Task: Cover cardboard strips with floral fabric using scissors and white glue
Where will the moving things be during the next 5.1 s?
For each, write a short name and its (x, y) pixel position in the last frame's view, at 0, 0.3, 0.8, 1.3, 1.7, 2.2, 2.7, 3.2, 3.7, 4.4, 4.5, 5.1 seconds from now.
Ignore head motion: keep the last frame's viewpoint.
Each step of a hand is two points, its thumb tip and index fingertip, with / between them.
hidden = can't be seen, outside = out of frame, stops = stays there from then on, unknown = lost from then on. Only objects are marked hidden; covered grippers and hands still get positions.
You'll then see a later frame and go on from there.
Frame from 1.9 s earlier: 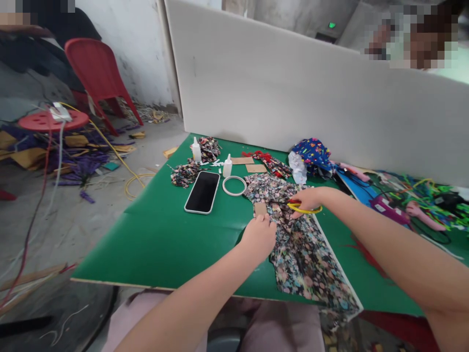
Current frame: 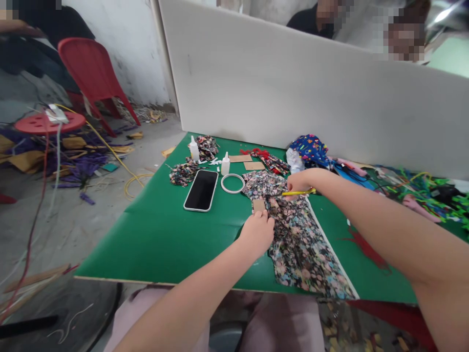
red and yellow handled scissors: (289, 194) (290, 195) (290, 200) (289, 201) (287, 200) (286, 198) (285, 199) (284, 199) (283, 200) (280, 199) stops
right hand: (287, 206)/(297, 199) (287, 207)/(293, 198) (291, 216)/(291, 202) (289, 215)/(290, 206) (284, 210)/(287, 203) (286, 208)/(290, 198) (281, 211)/(289, 195) (280, 206)/(288, 197) (279, 207)/(289, 196) (275, 207)/(284, 199) (276, 206)/(284, 198) (275, 210)/(285, 197)

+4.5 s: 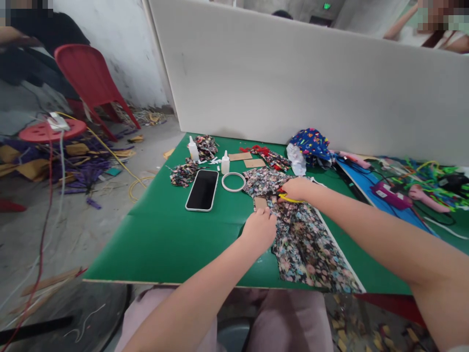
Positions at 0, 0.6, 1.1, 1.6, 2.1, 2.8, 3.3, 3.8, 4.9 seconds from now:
red and yellow handled scissors: (282, 196) (281, 195) (279, 196) (279, 195) (276, 194) (274, 189) (271, 186) (269, 185) (267, 188)
right hand: (278, 202)/(286, 194) (277, 207)/(287, 194) (273, 205)/(283, 194) (274, 203)/(284, 194) (270, 205)/(282, 194) (274, 194)/(281, 186) (276, 181)/(276, 183) stops

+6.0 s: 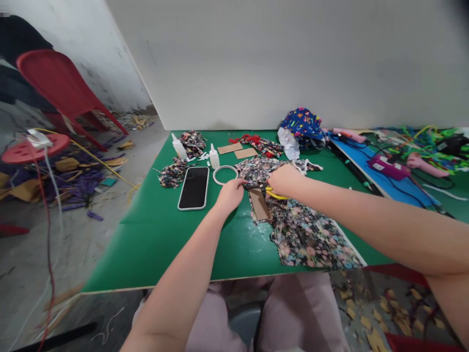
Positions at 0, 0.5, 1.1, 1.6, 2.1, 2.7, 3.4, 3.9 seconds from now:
red and yellow handled scissors: (268, 189) (269, 189) (265, 190) (266, 191) (310, 209) (321, 201) (292, 177) (306, 177)
large floral fabric sheet: (299, 219) (299, 221) (298, 221) (299, 220) (293, 208) (298, 202) (273, 172) (274, 173)
left hand: (241, 187)/(248, 184) (240, 188)/(248, 182) (240, 188)/(249, 182) (238, 185)/(245, 178) (243, 186)/(250, 173) (268, 222)/(270, 214) unknown
right hand: (269, 191)/(276, 187) (264, 200)/(278, 187) (264, 192)/(274, 187) (264, 196)/(275, 189) (299, 210)/(304, 208) (316, 200)/(313, 197) (287, 177)/(286, 170) (290, 168)/(284, 175)

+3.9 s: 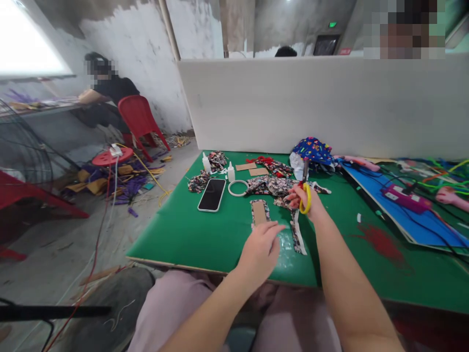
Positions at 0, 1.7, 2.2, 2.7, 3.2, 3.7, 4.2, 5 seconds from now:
red and yellow handled scissors: (303, 194) (283, 204) (282, 206) (291, 207) stops
brown cardboard strip: (259, 213) (259, 213) (259, 213) (253, 224) (256, 228) (256, 227) (255, 228) (252, 228)
small floral fabric rectangle: (260, 214) (260, 214) (260, 214) (255, 225) (257, 231) stops
right hand: (293, 186)/(288, 192) (285, 206)/(285, 200) (285, 206)/(285, 200) (269, 204)/(261, 203) (270, 213)/(257, 207) (268, 218)/(260, 214) (267, 220)/(261, 216) (267, 225)/(259, 218)

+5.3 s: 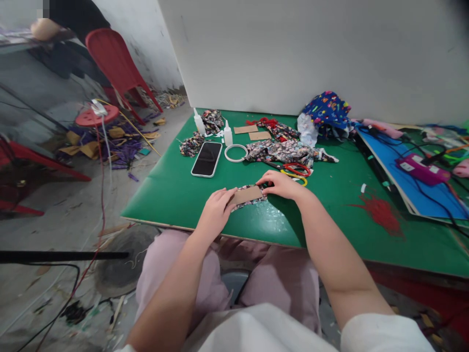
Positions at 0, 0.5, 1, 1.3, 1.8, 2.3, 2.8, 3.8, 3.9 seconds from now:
brown cardboard strip: (248, 196) (243, 197) (240, 196) (240, 196) (246, 197) (251, 179) (244, 188) (240, 188) (238, 188)
left hand: (234, 203)/(237, 190) (226, 199)/(230, 188) (255, 215)/(257, 205) (254, 217)/(257, 207) (252, 218)/(256, 209) (250, 216)/(255, 208) (226, 197)/(220, 185) (222, 198)/(221, 196) (223, 195)/(222, 195)
right hand: (263, 192)/(256, 185) (260, 187)/(255, 182) (252, 201)/(246, 190) (252, 199)/(245, 189) (256, 192)/(247, 182) (262, 174)/(260, 168) (253, 182)/(252, 176) stops

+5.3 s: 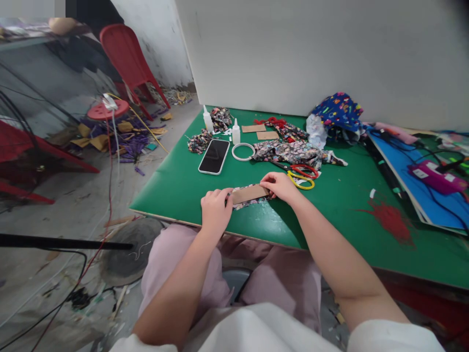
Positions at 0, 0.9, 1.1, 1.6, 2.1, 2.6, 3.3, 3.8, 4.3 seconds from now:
left hand: (231, 196)/(233, 190) (272, 218)/(261, 194) (274, 220)/(260, 194) (272, 218)/(260, 195) (275, 227)/(268, 207) (274, 223)/(269, 204) (277, 223)/(264, 194) (268, 217)/(259, 193) (220, 209)/(232, 205)
right hand: (260, 184)/(261, 185) (269, 172)/(267, 172) (266, 182)/(264, 181) (265, 199)/(259, 185) (265, 199)/(260, 187) (266, 192)/(261, 185) (266, 183)/(259, 183) (263, 197)/(255, 188) (263, 197)/(256, 189)

